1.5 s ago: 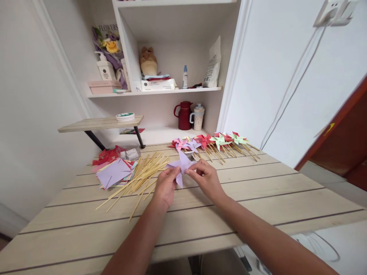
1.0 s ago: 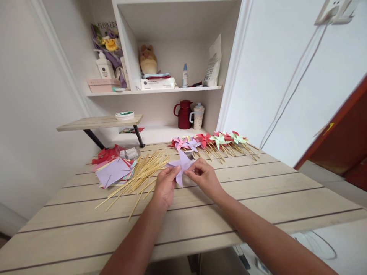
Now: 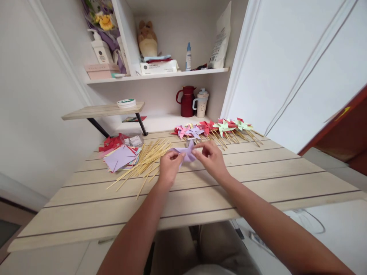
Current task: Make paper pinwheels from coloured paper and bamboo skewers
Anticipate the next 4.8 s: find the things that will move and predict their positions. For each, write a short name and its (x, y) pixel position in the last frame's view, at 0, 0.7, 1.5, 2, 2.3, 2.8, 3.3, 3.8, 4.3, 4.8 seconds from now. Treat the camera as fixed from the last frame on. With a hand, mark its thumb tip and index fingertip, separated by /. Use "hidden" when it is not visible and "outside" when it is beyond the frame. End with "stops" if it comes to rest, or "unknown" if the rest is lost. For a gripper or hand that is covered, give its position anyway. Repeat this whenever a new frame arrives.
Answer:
purple paper pinwheel: (188, 152) (188, 157) (194, 147) (191, 151) (191, 151) (191, 152) (191, 152) (182, 152) stops
left hand: (186, 154)/(185, 157) (188, 157)/(189, 159) (181, 148)/(178, 145) (193, 155)/(191, 151) (192, 155)/(190, 153) (191, 154)/(188, 154) (190, 154)/(188, 154) (181, 151)/(179, 150) (179, 150)/(178, 149) (182, 151)/(181, 151)
right hand: (192, 151)/(194, 150) (190, 156)/(190, 155) (197, 148)/(200, 149) (192, 153)/(194, 152) (192, 153)/(193, 153) (191, 153)/(193, 154) (191, 154)/(194, 154) (197, 148)/(196, 141) (191, 159)/(185, 154) (188, 159)/(186, 157)

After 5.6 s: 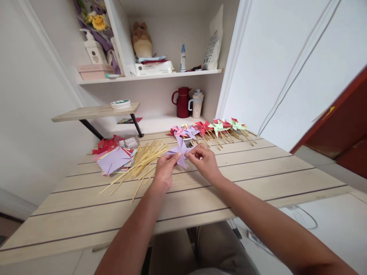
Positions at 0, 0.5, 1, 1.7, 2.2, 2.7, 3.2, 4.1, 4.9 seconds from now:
right hand: (186, 154)/(188, 159) (184, 154)/(188, 159) (190, 148)/(191, 138) (183, 157)/(185, 146) (184, 156)/(185, 154) (185, 155)/(187, 158) stops

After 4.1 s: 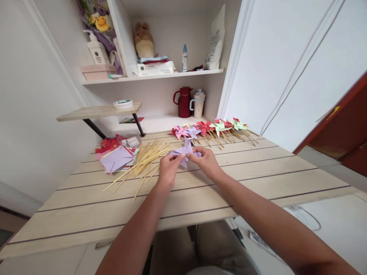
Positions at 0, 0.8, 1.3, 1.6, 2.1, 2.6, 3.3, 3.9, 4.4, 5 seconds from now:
purple paper pinwheel: (186, 152) (185, 152) (186, 153) (186, 151) (186, 151) (186, 152) (186, 152) (160, 144) (147, 143) (152, 146)
left hand: (186, 154)/(184, 154) (185, 154)/(184, 154) (185, 154)/(184, 155) (185, 152)/(184, 152) (187, 155)/(185, 155) (186, 154)/(183, 157) (187, 154)/(183, 156) (162, 146)/(159, 148) (149, 145)/(147, 148) (153, 147)/(151, 149)
right hand: (186, 155)/(190, 158) (186, 155)/(191, 158) (186, 155)/(190, 158) (187, 154)/(191, 157) (187, 153)/(191, 157) (187, 154)/(190, 158) (186, 155)/(191, 158) (199, 143)/(194, 145) (177, 155)/(175, 157) (180, 146)/(176, 147)

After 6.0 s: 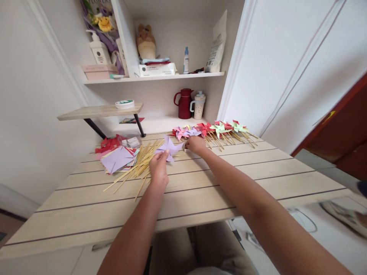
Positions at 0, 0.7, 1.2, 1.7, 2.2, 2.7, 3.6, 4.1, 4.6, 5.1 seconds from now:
purple paper pinwheel: (169, 149) (172, 150) (173, 150) (173, 151) (175, 151) (176, 152) (178, 153) stops
left hand: (170, 150)/(167, 152) (173, 151)/(170, 153) (175, 152)/(172, 155) (174, 152)/(172, 155) (175, 152)/(173, 155) (177, 153)/(174, 156) (180, 154)/(177, 156) stops
right hand: (186, 147)/(187, 147) (190, 141)/(191, 144) (190, 162)/(192, 164) (193, 168)/(193, 166) (192, 166)/(193, 168) (190, 166)/(192, 168) (190, 165)/(192, 167) (191, 166)/(193, 168) (191, 168)/(194, 168) (192, 164)/(194, 166)

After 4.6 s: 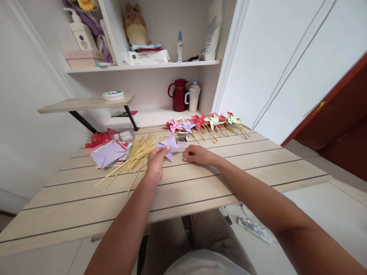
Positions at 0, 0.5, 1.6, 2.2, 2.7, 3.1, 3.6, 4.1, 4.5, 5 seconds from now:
purple paper pinwheel: (170, 146) (171, 146) (171, 146) (171, 146) (171, 146) (171, 146) (154, 143) (155, 144) stops
left hand: (172, 146)/(169, 149) (173, 147)/(170, 149) (172, 147)/(170, 149) (173, 147)/(170, 150) (173, 147)/(171, 149) (172, 147)/(170, 150) (157, 142)/(155, 146) (159, 144)/(156, 147) stops
right hand: (184, 160)/(187, 161) (185, 156)/(187, 159) (189, 155)/(189, 157) (186, 153)/(189, 155) (189, 148)/(191, 148) (193, 151)/(191, 150) (186, 151)/(183, 149) (174, 148)/(169, 148) (175, 151)/(171, 152) (179, 153)/(175, 152)

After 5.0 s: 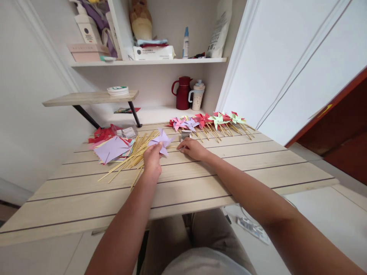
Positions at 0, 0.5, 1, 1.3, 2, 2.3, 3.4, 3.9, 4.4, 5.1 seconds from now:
purple paper pinwheel: (161, 142) (161, 142) (162, 142) (162, 142) (163, 143) (164, 142) (169, 142) (175, 141) stops
small metal pin: hidden (182, 151) (184, 154) (183, 155) (183, 155) (183, 155) (187, 141) hidden hidden hidden
left hand: (165, 141)/(162, 144) (165, 141)/(162, 144) (165, 142)/(163, 145) (166, 142)/(163, 145) (167, 142)/(164, 145) (167, 142)/(164, 146) (171, 142)/(168, 145) (176, 144)/(174, 147) (177, 145)/(176, 147) (180, 145)/(176, 145)
right hand: (182, 151)/(178, 150) (187, 150)/(183, 153) (186, 152)/(186, 154) (186, 156)/(185, 155) (185, 157)/(183, 155) (185, 157)/(183, 155) (188, 140)/(190, 141) (181, 146)/(182, 145) (180, 147)/(182, 149) (180, 147)/(182, 148)

